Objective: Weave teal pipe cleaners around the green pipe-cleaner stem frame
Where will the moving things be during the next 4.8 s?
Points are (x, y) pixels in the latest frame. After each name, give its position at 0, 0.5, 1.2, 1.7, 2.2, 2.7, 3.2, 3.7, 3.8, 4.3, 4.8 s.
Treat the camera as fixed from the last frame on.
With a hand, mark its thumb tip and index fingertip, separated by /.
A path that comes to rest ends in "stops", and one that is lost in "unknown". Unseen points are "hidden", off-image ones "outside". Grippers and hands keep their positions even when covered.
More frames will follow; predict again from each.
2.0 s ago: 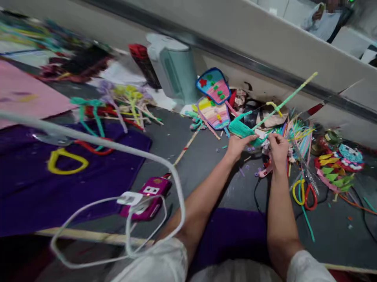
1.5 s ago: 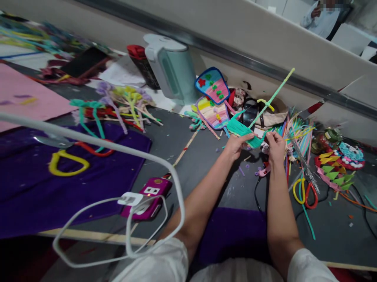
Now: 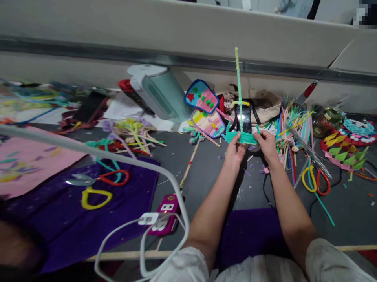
teal woven piece on green stem frame: (242, 137) (243, 137) (246, 137) (247, 136) (248, 136) stops
left hand: (241, 132)/(239, 132) (243, 133)/(240, 135) (240, 132)/(240, 136) (234, 131)/(240, 131) (235, 133)/(237, 131) (239, 137)/(239, 129) (246, 143)/(244, 128) (240, 133)/(242, 130) (240, 133)/(242, 131) (241, 133)/(243, 129) (245, 135)/(243, 131)
right hand: (254, 133)/(256, 138) (252, 136)/(246, 133) (265, 129)/(264, 126) (259, 133)/(261, 135) (260, 131)/(262, 135) (260, 130)/(262, 135) (255, 134)/(260, 137) (250, 138)/(253, 137) (248, 138)/(252, 138) (252, 134)/(254, 135) (255, 132)/(257, 134)

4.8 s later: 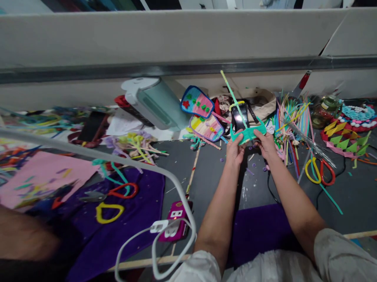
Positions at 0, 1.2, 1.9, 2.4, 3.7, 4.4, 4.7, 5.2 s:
teal woven piece on green stem frame: (248, 133) (247, 135) (247, 135) (245, 135) (240, 131) stops
left hand: (244, 134)/(241, 130) (229, 132)/(236, 123) (238, 131)/(236, 123) (234, 131)/(233, 122) (237, 138)/(229, 121) (242, 138)/(233, 121) (240, 137)/(232, 121) (239, 137)/(231, 122)
right hand: (253, 130)/(255, 132) (258, 126)/(258, 130) (255, 127)/(258, 133) (255, 126)/(255, 131) (281, 137)/(286, 137) (271, 142)/(272, 148) (258, 143)/(261, 148) (284, 142)/(277, 143)

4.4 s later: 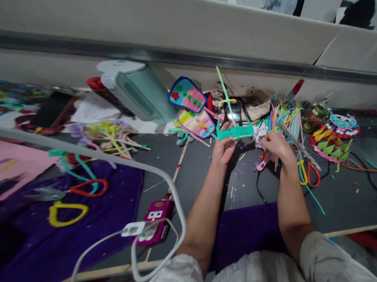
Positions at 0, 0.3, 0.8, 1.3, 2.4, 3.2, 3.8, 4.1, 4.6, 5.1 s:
teal pipe cleaner: hidden hidden (270, 145) (307, 114) (270, 121) (266, 125) (255, 127) (246, 129) (244, 128) (240, 129)
right hand: (263, 143)/(264, 149) (251, 144)/(253, 149) (275, 144)/(269, 145) (293, 114)/(291, 116) (275, 117)/(279, 121) (270, 120)/(273, 125) (256, 126)/(261, 127) (249, 129)/(252, 128) (248, 128)/(249, 128) (252, 125)/(252, 126)

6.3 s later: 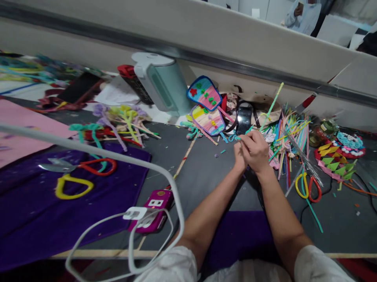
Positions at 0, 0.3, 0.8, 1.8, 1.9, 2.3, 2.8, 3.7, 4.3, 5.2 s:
teal woven piece on green stem frame: (250, 141) (248, 141) (247, 145) (252, 147) (253, 148) (248, 144) (241, 140) (242, 138) (245, 139) (246, 141)
teal pipe cleaner: (254, 137) (254, 136) (253, 136) (252, 137) (252, 137) (248, 137) (243, 137) (245, 133) (246, 134) (248, 136)
left hand: (250, 142)/(248, 146) (251, 138)/(247, 135) (247, 142)/(234, 134) (250, 143)/(251, 144) (251, 143)/(252, 144) (245, 139)/(246, 141) (237, 132)/(234, 137) (243, 131)/(238, 131) (243, 132)/(240, 133) (247, 134)/(242, 136)
right hand: (243, 140)/(236, 138) (258, 130)/(256, 131) (257, 130)/(257, 132) (254, 137)/(251, 130) (254, 138)/(250, 132) (251, 137)/(248, 138) (246, 137)/(244, 139) (251, 135)/(251, 136) (261, 131)/(262, 133) (250, 135)/(257, 134)

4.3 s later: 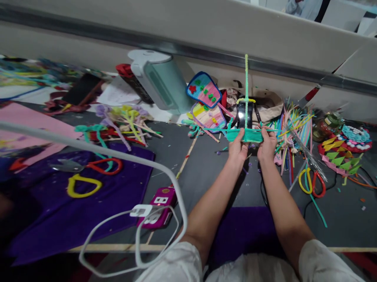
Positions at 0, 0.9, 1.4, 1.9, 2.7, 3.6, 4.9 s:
left hand: (244, 128)/(240, 130) (248, 130)/(242, 132) (243, 129)/(241, 132) (240, 127)/(237, 130) (236, 127)/(234, 129) (232, 124)/(233, 123) (230, 128)/(230, 127)
right hand: (262, 127)/(263, 128) (251, 131)/(258, 130) (257, 129)/(259, 131) (257, 130)/(258, 133) (259, 130)/(260, 131) (266, 128)/(269, 128) (260, 130)/(263, 130)

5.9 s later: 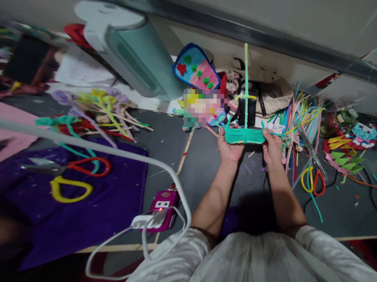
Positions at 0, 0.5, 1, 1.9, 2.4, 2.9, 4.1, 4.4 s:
teal pipe cleaner: (246, 129) (243, 133) (242, 132) (243, 132) (243, 131) (239, 131) (232, 131) (240, 131)
left hand: (223, 124)/(230, 127) (244, 131)/(243, 130) (247, 131)/(242, 131) (249, 132)/(242, 129) (245, 129)/(243, 130) (245, 129)/(242, 129) (250, 131)/(245, 130) (250, 132)/(247, 131)

